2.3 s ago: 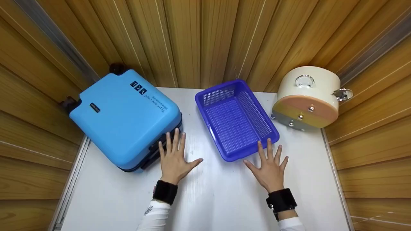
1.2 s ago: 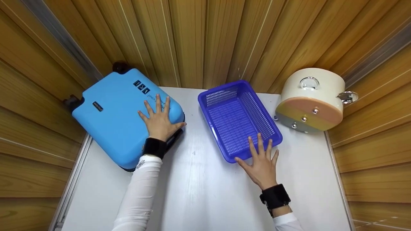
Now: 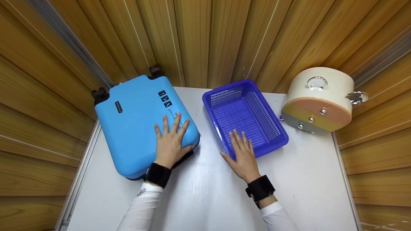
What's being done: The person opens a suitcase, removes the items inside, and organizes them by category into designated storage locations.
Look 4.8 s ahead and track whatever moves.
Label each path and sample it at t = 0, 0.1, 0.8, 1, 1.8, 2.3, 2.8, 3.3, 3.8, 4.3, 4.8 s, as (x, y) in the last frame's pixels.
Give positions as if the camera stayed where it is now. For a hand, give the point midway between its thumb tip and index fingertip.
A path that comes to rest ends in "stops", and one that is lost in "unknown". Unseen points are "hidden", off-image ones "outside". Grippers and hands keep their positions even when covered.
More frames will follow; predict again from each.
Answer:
light blue hard-shell suitcase: (145, 126) (148, 127) (155, 132) (155, 133) (157, 133) (161, 133) (161, 132) (158, 129) (158, 128) (158, 128) (159, 122)
left hand: (195, 136) (196, 140) (200, 154) (197, 154) (198, 147) (203, 143) (182, 156) (187, 147) (188, 155) (186, 160) (197, 143)
right hand: (229, 145) (224, 145) (210, 154) (211, 156) (213, 162) (213, 163) (212, 161) (210, 150) (209, 152) stops

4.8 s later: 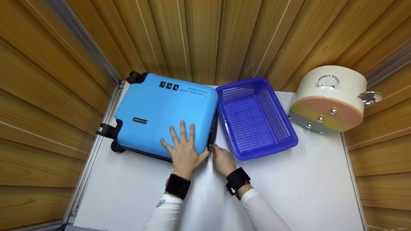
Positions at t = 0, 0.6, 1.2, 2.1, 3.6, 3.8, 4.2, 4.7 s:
left hand: (204, 139) (200, 147) (206, 139) (207, 136) (198, 135) (189, 139) (180, 142) (186, 139)
right hand: (214, 150) (216, 149) (218, 151) (216, 163) (217, 155) (217, 153) (218, 152) (214, 152)

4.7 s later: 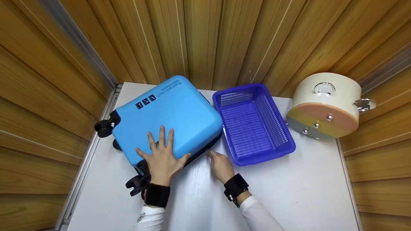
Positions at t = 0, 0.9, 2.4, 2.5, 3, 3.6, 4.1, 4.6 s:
left hand: (184, 144) (176, 156) (171, 152) (171, 152) (179, 148) (189, 144) (178, 148) (180, 147)
right hand: (212, 157) (207, 159) (204, 159) (204, 159) (207, 160) (214, 161) (213, 166) (202, 175)

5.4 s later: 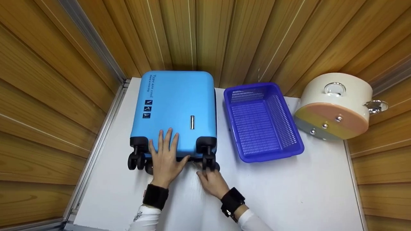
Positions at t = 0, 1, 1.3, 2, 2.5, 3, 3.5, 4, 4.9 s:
left hand: (186, 147) (199, 169) (193, 171) (168, 172) (156, 171) (141, 171) (132, 153) (134, 143) (191, 154)
right hand: (202, 172) (201, 140) (204, 142) (205, 141) (204, 144) (204, 144) (204, 144) (204, 144) (208, 160)

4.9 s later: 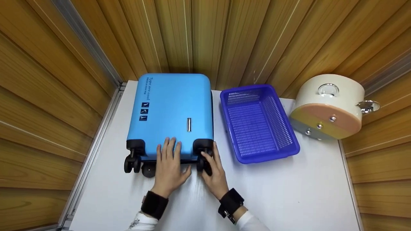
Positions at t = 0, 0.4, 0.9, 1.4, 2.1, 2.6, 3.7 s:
light blue hard-shell suitcase: (171, 117) (172, 118) (169, 113) (167, 112) (165, 114) (163, 113) (140, 111)
left hand: (188, 156) (191, 158) (181, 145) (177, 143) (174, 144) (160, 140) (112, 132)
right hand: (206, 162) (207, 161) (200, 152) (223, 141) (215, 145) (212, 154) (213, 154)

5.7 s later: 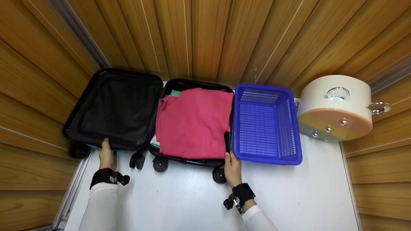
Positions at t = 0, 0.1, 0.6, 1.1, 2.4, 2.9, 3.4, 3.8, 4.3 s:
purple plastic basket: (266, 124) (266, 124) (266, 124) (266, 124) (265, 130) (265, 135) stops
left hand: (105, 143) (104, 146) (107, 146) (132, 141) (245, 163) (244, 170) (232, 151) (189, 122) (172, 118)
right hand: (231, 153) (231, 153) (232, 152) (252, 162) (305, 158) (305, 165) (301, 151) (258, 127) (229, 123)

